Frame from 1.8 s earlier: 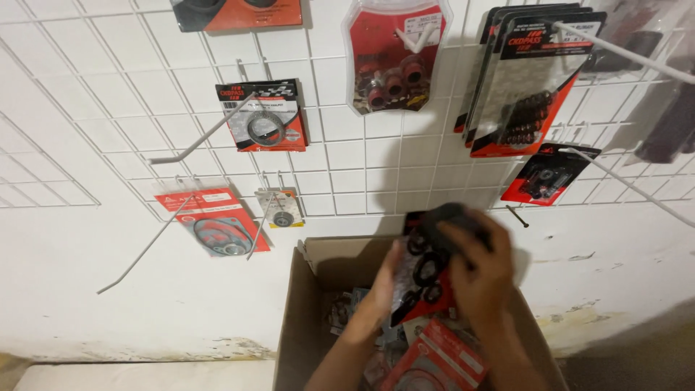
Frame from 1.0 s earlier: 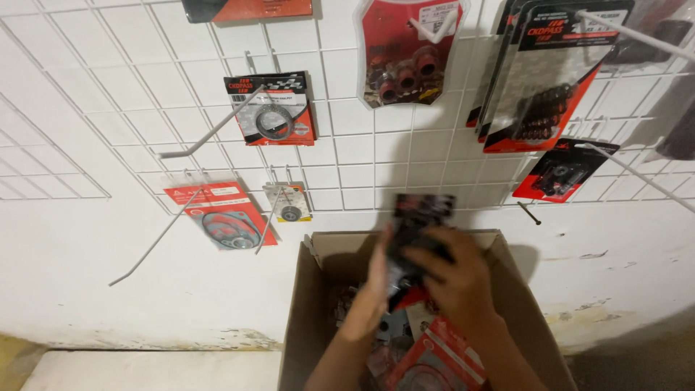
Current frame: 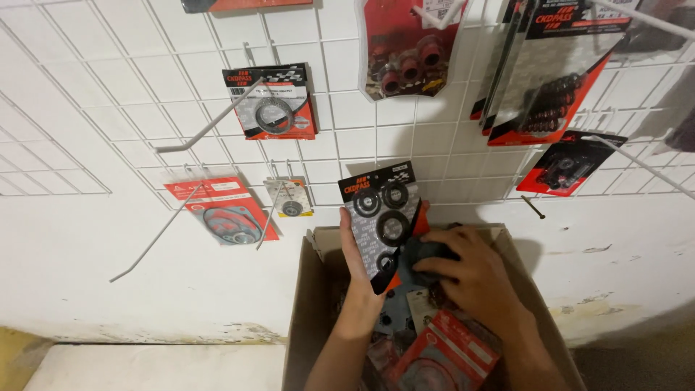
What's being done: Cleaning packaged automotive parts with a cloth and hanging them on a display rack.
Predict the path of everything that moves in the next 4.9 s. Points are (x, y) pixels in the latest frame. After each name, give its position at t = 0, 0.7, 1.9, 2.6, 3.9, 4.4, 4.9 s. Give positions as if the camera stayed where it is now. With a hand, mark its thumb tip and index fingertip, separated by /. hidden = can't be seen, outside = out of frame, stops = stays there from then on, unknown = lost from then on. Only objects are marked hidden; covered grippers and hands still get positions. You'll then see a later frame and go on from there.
black and red blister pack of oil seals: (388, 225) (391, 227) (415, 236) (426, 248) (441, 261) (412, 239) (425, 247)
gray and yellow cleaning cloth: (426, 262) (402, 289) (433, 254) (435, 249) (482, 220) (437, 235) (455, 233)
left hand: (377, 220)/(427, 215) (362, 214)/(405, 196) (390, 235)/(397, 204) (403, 240)/(435, 222) (404, 235)/(433, 221) (369, 213)/(404, 202) (384, 226)/(412, 203)
right hand: (439, 283)/(415, 272) (422, 302)/(397, 294) (433, 261)/(419, 254) (434, 272)/(433, 229) (487, 242)/(466, 211) (452, 260)/(430, 240) (467, 264)/(446, 239)

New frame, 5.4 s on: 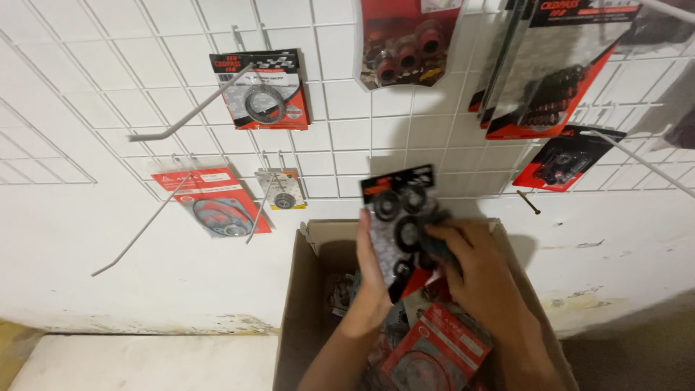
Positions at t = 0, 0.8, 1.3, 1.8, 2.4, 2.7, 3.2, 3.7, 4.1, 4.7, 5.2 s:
black and red blister pack of oil seals: (405, 230) (396, 226) (400, 224) (419, 234) (434, 250) (435, 253) (414, 234) (419, 236) (412, 232) (402, 235) (388, 230)
gray and yellow cleaning cloth: (438, 243) (464, 260) (414, 229) (413, 233) (472, 206) (450, 217) (408, 249) (415, 251) (397, 289) (428, 280) (437, 281)
left hand: (369, 210)/(412, 213) (360, 213)/(395, 192) (374, 223)/(410, 211) (378, 220)/(408, 215) (395, 221)/(431, 215) (400, 225)/(430, 212) (372, 212)/(409, 220) (379, 212)/(418, 224) (370, 205)/(409, 200) (356, 208)/(402, 203) (339, 214)/(376, 197)
right hand: (449, 261)/(433, 229) (482, 252)/(492, 213) (395, 263)/(407, 210) (426, 258)/(406, 234) (476, 231)/(453, 205) (459, 244)/(437, 218) (430, 275)/(407, 260) (445, 274)/(422, 268) (427, 315)/(398, 307) (464, 311)/(427, 306) (468, 314)/(430, 303)

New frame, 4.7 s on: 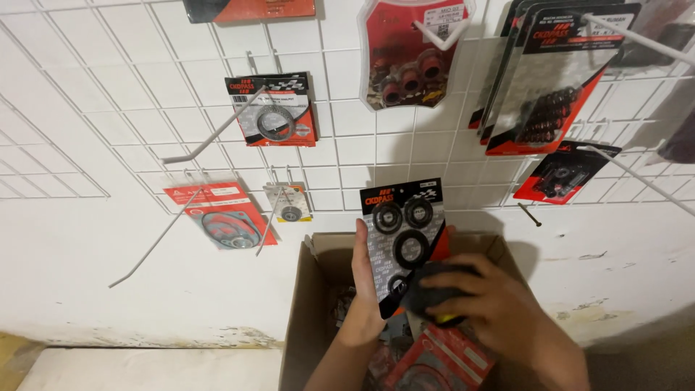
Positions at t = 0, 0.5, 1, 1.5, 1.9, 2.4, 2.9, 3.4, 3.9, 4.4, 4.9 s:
black and red blister pack of oil seals: (406, 247) (392, 242) (430, 261) (423, 254) (446, 268) (442, 279) (445, 274) (433, 260) (417, 249) stops
gray and yellow cleaning cloth: (432, 291) (441, 292) (466, 247) (458, 253) (468, 238) (447, 242) (456, 236) (442, 244) (441, 253) (434, 259) (433, 261)
left hand: (361, 220)/(405, 215) (343, 225)/(380, 209) (379, 226)/(416, 226) (375, 224)/(409, 221) (406, 239)/(432, 240) (417, 248)/(441, 236) (415, 244)/(446, 238) (398, 233)/(433, 227) (375, 228)/(409, 226) (379, 231)/(416, 220) (377, 232)/(413, 216)
right hand: (468, 322)/(431, 317) (472, 325)/(435, 314) (484, 278)/(455, 266) (478, 284)/(449, 272) (472, 268)/(454, 249) (462, 273)/(437, 248) (470, 271)/(447, 246) (462, 280)/(438, 260) (455, 282)/(431, 269) (451, 291)/(431, 274) (452, 288)/(433, 276)

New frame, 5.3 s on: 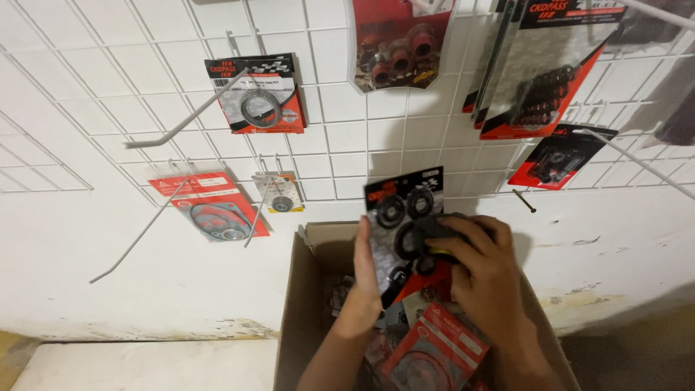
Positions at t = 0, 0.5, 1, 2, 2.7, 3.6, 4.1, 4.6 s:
black and red blister pack of oil seals: (407, 237) (396, 230) (399, 229) (428, 245) (440, 267) (422, 247) (423, 237) (407, 234)
gray and yellow cleaning cloth: (432, 239) (412, 277) (386, 307) (413, 259) (455, 229) (448, 227) (398, 270) (401, 285)
left hand: (366, 216)/(404, 207) (348, 210)/(387, 194) (344, 211)/(376, 201) (388, 225)/(421, 231) (409, 236)/(422, 229) (384, 210)/(408, 209) (379, 215)/(419, 217) (361, 212)/(397, 205)
right hand: (457, 267)/(430, 247) (431, 312)/(403, 293) (416, 334)/(387, 325) (446, 284)/(419, 275) (468, 254)/(450, 232) (468, 263)/(445, 241) (425, 295)/(395, 280) (428, 312)/(401, 301)

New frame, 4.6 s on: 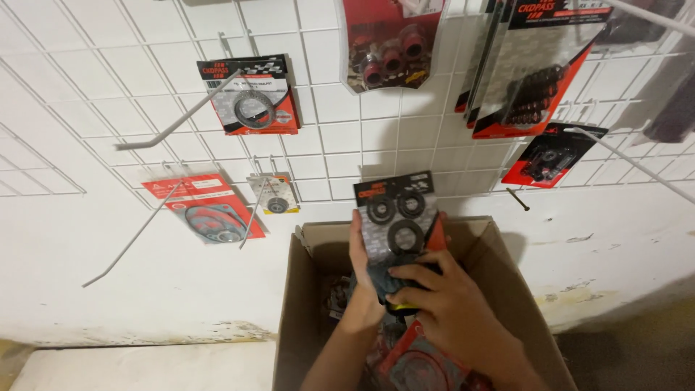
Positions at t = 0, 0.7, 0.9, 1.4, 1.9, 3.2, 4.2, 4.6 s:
black and red blister pack of oil seals: (402, 234) (404, 239) (413, 236) (413, 241) (413, 245) (424, 252) stops
gray and yellow cleaning cloth: (397, 285) (423, 250) (392, 280) (428, 256) (419, 265) (465, 219) (463, 220) (472, 215)
left hand: (356, 212)/(392, 205) (361, 212)/(391, 211) (368, 214)/(410, 212) (371, 216)/(401, 209) (371, 222)/(396, 219) (392, 222)/(416, 215) (391, 218)/(423, 224) (386, 216)/(423, 220)
right hand: (424, 311)/(397, 300) (443, 284)/(417, 271) (424, 301)/(399, 296) (452, 284)/(428, 271) (446, 291)/(420, 273) (469, 250)/(451, 227) (464, 249)/(451, 223) (476, 238)/(462, 218)

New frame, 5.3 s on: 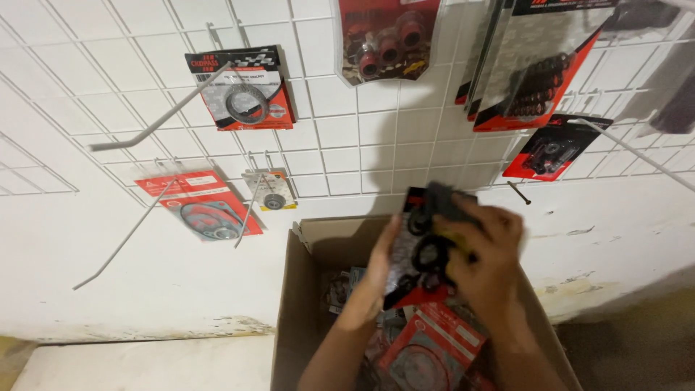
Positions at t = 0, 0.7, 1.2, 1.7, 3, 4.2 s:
black and red blister pack of oil seals: (427, 251) (425, 247) (421, 242) (409, 236) (403, 230) (404, 234)
gray and yellow cleaning cloth: (447, 217) (435, 231) (427, 236) (409, 255) (414, 259) (416, 257)
left hand: (396, 221)/(427, 213) (391, 216)/(424, 216) (382, 215)/(412, 213) (367, 209)/(400, 202) (356, 203)/(389, 194) (368, 204)/(395, 196)
right hand: (454, 251)/(440, 225) (446, 265)/(429, 246) (440, 274)/(423, 257) (431, 283)/(406, 268) (439, 293)/(416, 281) (449, 283)/(427, 274)

